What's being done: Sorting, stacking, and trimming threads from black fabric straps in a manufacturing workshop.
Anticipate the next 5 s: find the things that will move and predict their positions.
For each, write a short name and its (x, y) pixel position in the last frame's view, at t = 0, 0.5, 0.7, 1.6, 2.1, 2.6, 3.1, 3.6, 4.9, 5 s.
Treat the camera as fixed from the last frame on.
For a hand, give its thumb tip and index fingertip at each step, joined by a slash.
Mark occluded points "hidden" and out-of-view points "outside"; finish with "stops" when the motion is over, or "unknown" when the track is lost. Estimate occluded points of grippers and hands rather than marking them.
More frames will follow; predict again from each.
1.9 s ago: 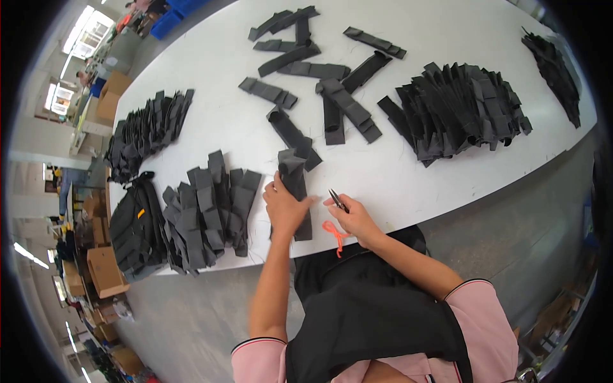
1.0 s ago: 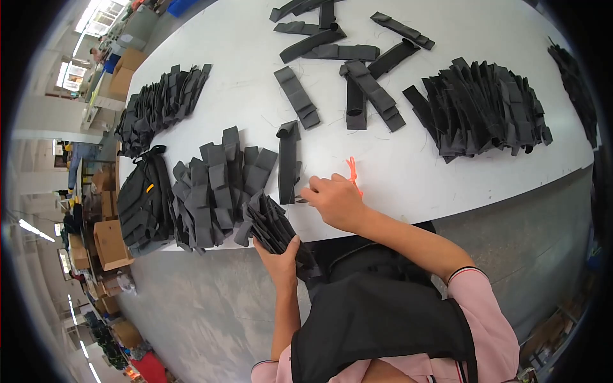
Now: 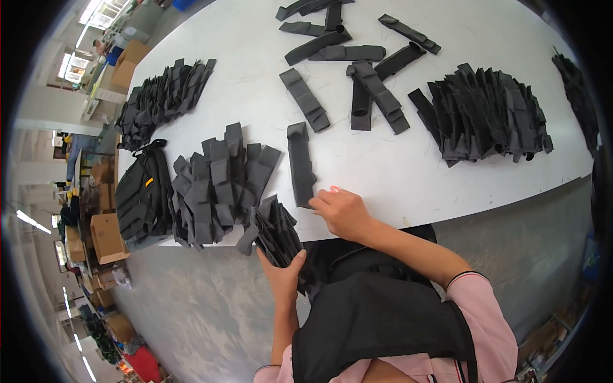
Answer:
thread snips with orange cord: (316, 206) (313, 168) (342, 197) (306, 179) (305, 183) (327, 190) (298, 199) (340, 195) (347, 170) (339, 179)
thick bundle of black straps: (280, 241) (292, 170) (306, 189) (293, 228) (290, 230) (277, 240) (279, 245) (273, 248) (279, 197) (287, 198)
black fabric strap: (301, 165) (311, 160) (338, 194) hidden hidden hidden hidden hidden hidden hidden
black fabric strap: (305, 100) (305, 100) (305, 100) (305, 100) (304, 153) (303, 158) (303, 158) (303, 158) (328, 179) (322, 193)
left hand: (303, 253)/(267, 234) (304, 170)/(290, 158) (322, 202)/(316, 185) (312, 235)/(275, 225) (308, 241)/(275, 226) (287, 251)/(281, 236) (286, 257)/(283, 237) (279, 262)/(282, 240) (289, 201)/(285, 191) (301, 199)/(300, 189)
right hand: (319, 211)/(318, 205) (310, 182)/(316, 181) (336, 206)/(338, 205) (324, 185)/(320, 183) (316, 189)/(317, 186) (329, 200)/(330, 187) (308, 208)/(304, 202) (334, 202)/(336, 194) (335, 185)/(338, 184) (332, 196)/(337, 194)

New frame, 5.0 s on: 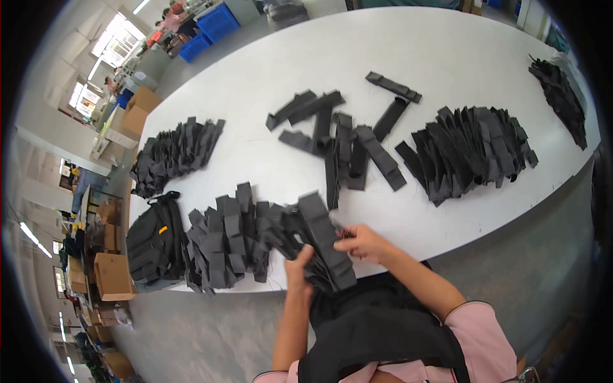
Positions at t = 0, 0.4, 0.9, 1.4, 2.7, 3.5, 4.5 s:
thread snips with orange cord: (341, 230) (349, 238) (367, 234) (379, 259) (321, 253) (312, 264) (345, 236)
thick bundle of black straps: (297, 247) (326, 244) (300, 172) (294, 102) (302, 280) (298, 284) (303, 245)
black fabric strap: (332, 174) (332, 174) (332, 174) (332, 174) (332, 174) (332, 174) (338, 241)
left hand: (309, 248)/(308, 240) (335, 252)/(337, 240) (314, 164)/(313, 164) (326, 117)/(315, 102) (313, 283)/(309, 276) (307, 288)/(304, 280) (301, 241)/(312, 238)
right hand: (336, 244)/(340, 243) (336, 251)/(342, 242) (357, 238)/(349, 238) (368, 257)/(361, 257) (332, 259)/(328, 255) (321, 270)/(320, 263) (335, 242)/(337, 247)

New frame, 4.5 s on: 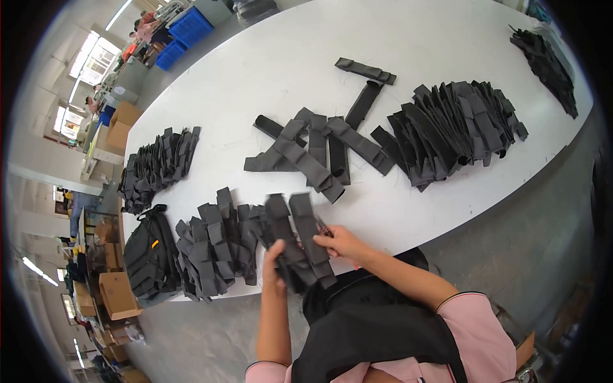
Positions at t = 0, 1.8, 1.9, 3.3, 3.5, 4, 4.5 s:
thread snips with orange cord: (325, 231) (306, 226) (319, 233) (362, 258) (361, 260) (391, 211) (419, 186)
thick bundle of black straps: (283, 244) (281, 263) (270, 263) (460, 131) (448, 142) (436, 133) (436, 133)
black fabric strap: (310, 169) (310, 169) (310, 169) (310, 169) (310, 169) (307, 185) (296, 195)
left hand: (279, 241)/(292, 236) (288, 269)/(283, 254) (278, 267)/(271, 252) (441, 149)/(472, 121) (415, 148)/(444, 117) (319, 194)/(285, 182) (301, 199)/(294, 190)
right hand: (315, 238)/(318, 243) (317, 234)/(316, 226) (324, 243)/(325, 234) (359, 266)/(359, 259) (359, 263)/(359, 261) (396, 209)/(392, 200) (411, 192)/(417, 170)

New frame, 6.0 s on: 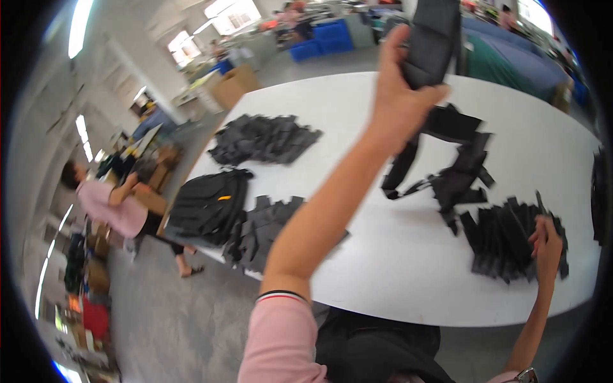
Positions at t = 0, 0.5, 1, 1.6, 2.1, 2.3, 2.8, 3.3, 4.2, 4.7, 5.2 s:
thread snips with orange cord: hidden hidden (381, 272) (387, 264) (390, 238) (394, 251) (393, 270) (357, 260) (409, 304) (390, 282) (382, 283)
black fabric strap: (386, 203) (386, 203) (386, 203) (386, 203) (382, 238) (385, 248) hidden hidden hidden hidden hidden
black fabric strap: (431, 43) (359, 270) (352, 289) (336, 282) (350, 247) (361, 250) hidden hidden hidden hidden hidden
small bundle of black straps: hidden hidden hidden hidden hidden hidden (343, 277) (334, 285) (387, 272) (351, 287) (343, 291)
left hand: (438, 97)/(402, 40) (373, 272)/(366, 266) (346, 277)/(358, 275) (335, 270)/(343, 267) (352, 234)/(357, 236) (357, 233)/(369, 238) (348, 279)/(352, 272) (333, 286)/(345, 280) (375, 277)/(381, 260) (350, 280)/(362, 277) (341, 287)/(352, 279)
right hand: (540, 226)/(537, 223) (410, 291)/(407, 289) (388, 278)/(388, 273) (381, 269)/(387, 259) (382, 241)/(390, 242) (381, 256)/(384, 257) (385, 272)/(391, 265) (365, 268)/(364, 261) (405, 308)/(407, 302) (392, 292)/(395, 283) (382, 292)/(385, 286)

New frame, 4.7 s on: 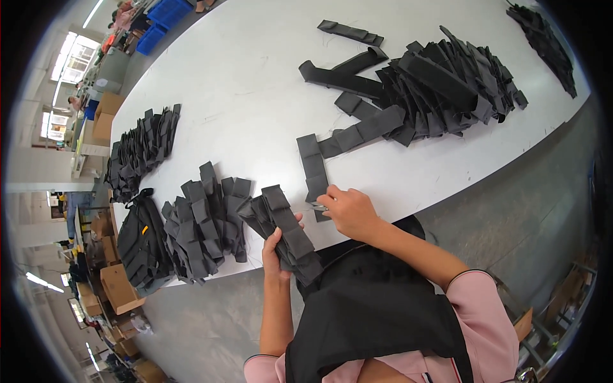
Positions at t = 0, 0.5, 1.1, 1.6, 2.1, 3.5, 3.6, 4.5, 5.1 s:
thread snips with orange cord: (319, 206) (313, 210) (321, 209) (329, 195) (326, 202) (344, 190) (347, 180) (328, 198) (304, 201)
black fabric strap: (314, 176) (314, 176) (314, 176) (316, 195) hidden hidden hidden hidden hidden
black fabric strap: (362, 131) (362, 131) (362, 131) (362, 131) (362, 131) (349, 163) (352, 171) hidden hidden
small bundle of black straps: (285, 235) (280, 243) (264, 231) (286, 208) (292, 223) (306, 179) (314, 188) (297, 228) (296, 233)
left hand: (277, 230)/(290, 216) (273, 242)/(282, 225) (271, 228)/(272, 213) (285, 192)/(299, 192) (298, 221)/(294, 209) (312, 182)/(311, 170) (319, 191)/(321, 179) (297, 227)/(302, 216) (295, 232)/(300, 215)
right hand: (328, 213)/(325, 203) (320, 219)/(318, 212) (323, 219)/(323, 206) (317, 203)/(313, 192) (330, 211)/(333, 200) (339, 198)/(344, 182) (344, 191)/(349, 175) (332, 208)/(329, 190) (313, 215)/(314, 204)

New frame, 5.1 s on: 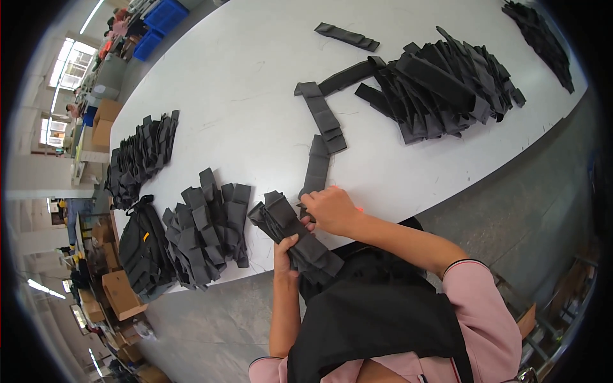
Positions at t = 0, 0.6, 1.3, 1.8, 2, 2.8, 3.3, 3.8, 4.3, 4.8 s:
thread snips with orange cord: (304, 206) (305, 219) (320, 169) (321, 191) (324, 196) (330, 183) (304, 206) (310, 179) (316, 203) (374, 122)
black fabric strap: (315, 174) (315, 174) (304, 173) (309, 202) hidden hidden hidden hidden hidden hidden
black fabric strap: (347, 78) (347, 78) (347, 78) (347, 78) (347, 78) (347, 78) (347, 78) (347, 78) (347, 78) (251, 60)
black fabric strap: (324, 117) (324, 117) (324, 117) (324, 117) (324, 117) (324, 117) (324, 117) (301, 172) (295, 210) hidden
small bundle of black straps: (296, 237) (294, 242) (282, 178) (303, 209) (307, 209) (288, 231) (291, 242) (279, 213) (289, 214) (211, 104)
left hand: (296, 237)/(300, 219) (293, 242)/(299, 222) (290, 178)/(290, 173) (301, 201)/(308, 195) (312, 205)/(312, 198) (286, 225)/(290, 218) (287, 237)/(290, 226) (277, 204)/(277, 199) (285, 208)/(293, 201) (204, 118)/(223, 84)
right hand: (312, 219)/(313, 208) (310, 222)/(314, 214) (315, 175)/(322, 165) (313, 204)/(315, 198) (318, 207)/(324, 197) (329, 191)/(329, 178) (315, 210)/(312, 207) (307, 185)/(312, 163) (309, 217)/(307, 214) (363, 128)/(355, 127)

